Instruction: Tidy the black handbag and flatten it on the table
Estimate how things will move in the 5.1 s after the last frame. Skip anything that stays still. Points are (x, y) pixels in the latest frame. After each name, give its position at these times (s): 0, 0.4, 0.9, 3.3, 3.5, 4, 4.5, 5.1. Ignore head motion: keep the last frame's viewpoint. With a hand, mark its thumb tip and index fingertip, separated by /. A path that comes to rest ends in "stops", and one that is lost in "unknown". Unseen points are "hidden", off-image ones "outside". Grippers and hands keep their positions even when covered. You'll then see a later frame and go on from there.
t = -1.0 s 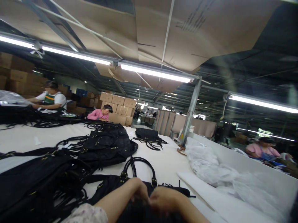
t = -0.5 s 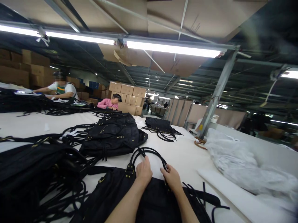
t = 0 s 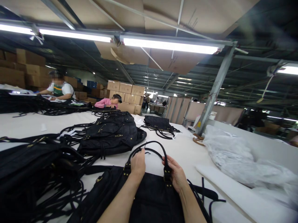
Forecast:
black handbag: (149, 203) (149, 206) (148, 202) hidden (163, 216) (164, 218) (161, 216) (160, 217)
left hand: (144, 158)/(145, 151) (163, 177)/(169, 174) (160, 177)/(160, 178) unknown
right hand: (166, 162)/(165, 157) (166, 165)/(161, 160) (162, 161)/(166, 155) outside outside outside outside outside

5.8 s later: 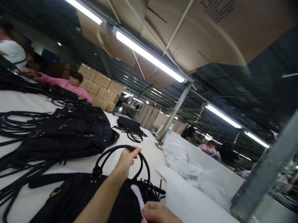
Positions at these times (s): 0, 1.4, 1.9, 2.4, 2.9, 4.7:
black handbag: (100, 204) (86, 201) (89, 201) (89, 201) (88, 202) (93, 205)
small white wrapping strip: (139, 197) (134, 143) (131, 146) (128, 148) (129, 145) (132, 145)
left hand: (141, 150)/(138, 149) (135, 147)/(131, 152) (130, 146)/(130, 151) (129, 146)/(131, 146) (128, 147)/(131, 146) (127, 148)/(134, 149)
right hand: (134, 202)/(140, 205) (136, 140)/(136, 143) (137, 141)/(136, 143) (130, 146)/(137, 145) (128, 144)/(135, 145) (137, 132)/(140, 135)

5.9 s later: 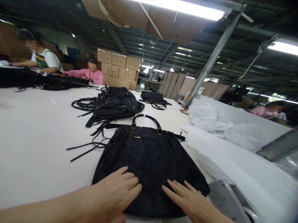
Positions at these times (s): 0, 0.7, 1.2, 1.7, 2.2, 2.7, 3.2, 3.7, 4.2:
black handbag: (147, 167) (144, 165) (141, 160) (141, 164) (140, 165) (140, 166) (141, 158) (141, 152) (141, 154)
right hand: (183, 217)/(162, 186) (167, 218)/(156, 191) (170, 202)/(164, 184) (151, 218)/(151, 190) (150, 220)/(151, 191) (151, 215)/(151, 196) (156, 189)/(162, 173) (148, 168)/(150, 160) (165, 175)/(166, 166)

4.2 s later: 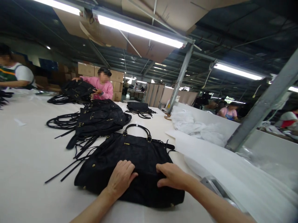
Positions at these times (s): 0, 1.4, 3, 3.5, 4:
black handbag: (133, 168) (130, 165) (129, 160) (130, 158) (131, 157)
left hand: (134, 170)/(133, 172) (128, 194)/(126, 197) (79, 191)/(81, 175) unknown
right hand: (158, 186)/(158, 176) (177, 196)/(160, 189) (123, 181)/(117, 173) unknown

